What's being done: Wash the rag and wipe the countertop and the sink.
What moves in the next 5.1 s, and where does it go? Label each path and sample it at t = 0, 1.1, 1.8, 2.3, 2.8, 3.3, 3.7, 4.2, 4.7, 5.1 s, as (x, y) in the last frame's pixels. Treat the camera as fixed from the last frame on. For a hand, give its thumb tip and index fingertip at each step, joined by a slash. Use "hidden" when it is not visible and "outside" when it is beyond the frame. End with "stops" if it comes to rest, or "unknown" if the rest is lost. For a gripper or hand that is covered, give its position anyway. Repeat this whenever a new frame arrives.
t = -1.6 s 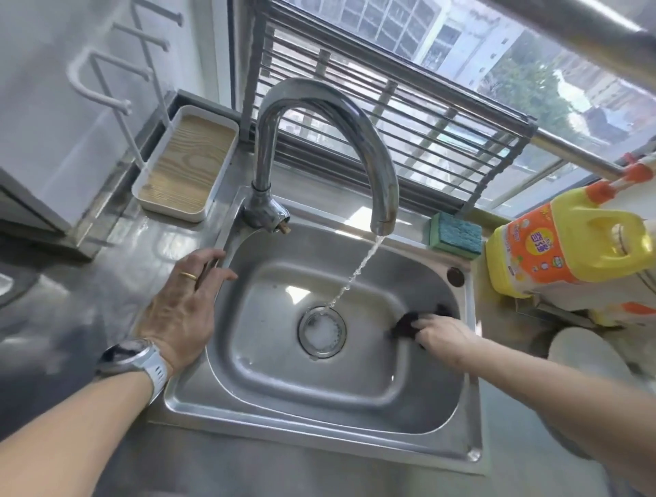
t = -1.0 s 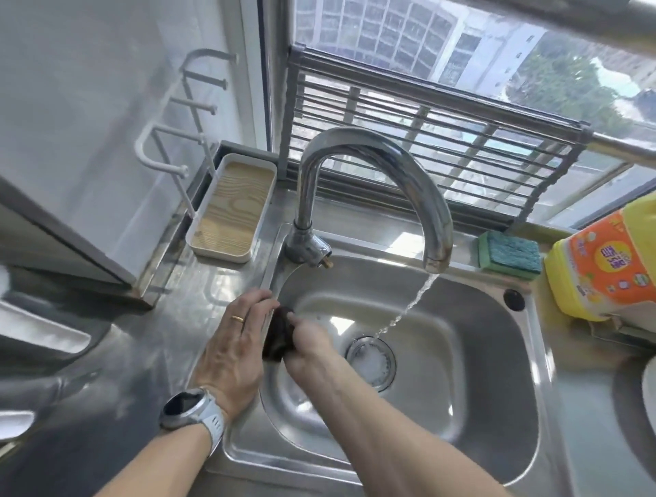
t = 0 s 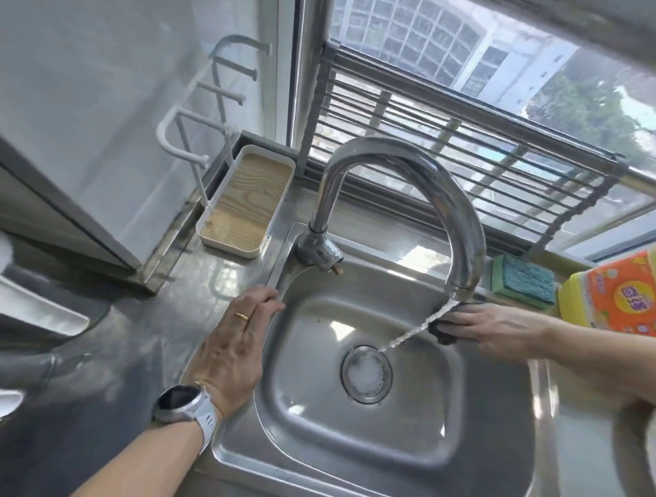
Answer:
dark brown rag: (447, 328) (335, 434) (301, 385) (399, 329) (357, 426) (303, 370) (317, 371) (282, 364) (305, 323) (310, 357)
left hand: (244, 335)/(277, 304) (252, 333)/(278, 308) (252, 332)/(277, 310) (255, 329)/(277, 308) (254, 331)/(276, 311) (260, 328)/(277, 313) (252, 331)/(277, 311) (258, 328)/(278, 313) stops
right hand: (476, 341)/(461, 341) (330, 451)/(346, 444) (318, 428)/(307, 408) (430, 364)/(406, 342) (353, 440)/(353, 405) (324, 405)/(312, 375) (324, 412)/(320, 376) (274, 386)/(278, 345) (295, 336)/(320, 309) (329, 407)/(325, 371)

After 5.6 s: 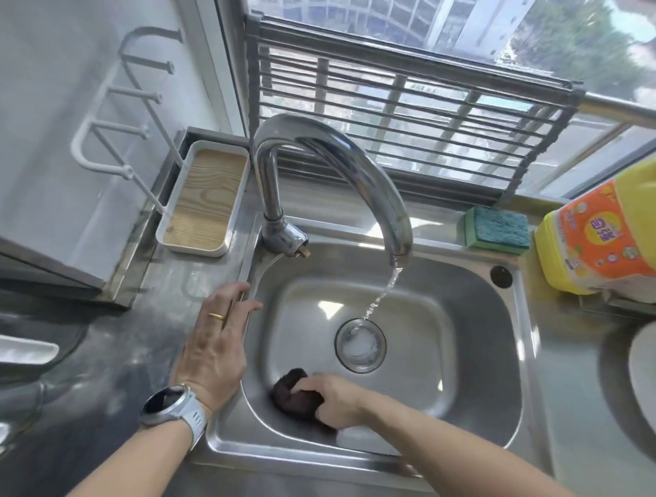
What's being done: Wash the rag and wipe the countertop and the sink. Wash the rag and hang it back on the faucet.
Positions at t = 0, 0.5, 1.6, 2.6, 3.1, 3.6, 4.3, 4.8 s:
dark brown rag: (295, 397) (378, 422) (363, 315) (387, 298) (384, 299) (393, 338) (448, 371) (550, 346)
left hand: (234, 325)/(253, 308) (223, 331)/(254, 307) (366, 274)/(361, 279) (379, 295)/(400, 300) (383, 282)/(389, 295) (384, 304)/(371, 304) (418, 333)/(400, 336) (446, 341)/(473, 301)
right hand: (329, 406)/(296, 395) (368, 430)/(371, 422) (366, 254)/(352, 271) (374, 292)/(358, 291) (377, 290)/(360, 289) (404, 336)/(404, 322) (552, 314)/(529, 330) outside

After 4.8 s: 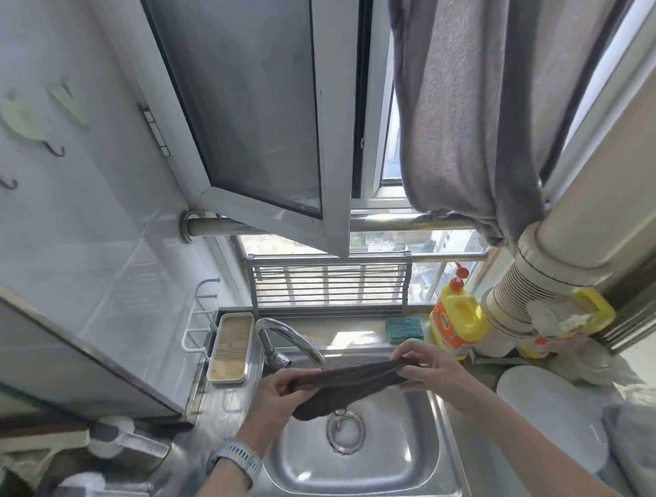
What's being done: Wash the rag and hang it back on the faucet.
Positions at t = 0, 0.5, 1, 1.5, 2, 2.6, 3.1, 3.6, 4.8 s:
dark brown rag: (346, 386) (359, 360) (360, 378) (360, 368) (357, 358) (349, 407) (276, 324) (270, 342) (269, 340)
left hand: (317, 391)/(321, 377) (315, 378)/(311, 355) (298, 384)/(310, 368) (281, 371)/(297, 352) (281, 363)/(294, 360) (295, 441)/(292, 398) (226, 361)/(226, 363) (253, 373)/(259, 380) (276, 385)/(283, 377)
right hand: (397, 373)/(395, 366) (433, 331)/(425, 329) (425, 370)/(421, 337) (436, 336)/(433, 322) (433, 331)/(428, 333) (407, 403)/(399, 383) (323, 285)/(323, 284) (339, 327)/(337, 333) (286, 365)/(282, 377)

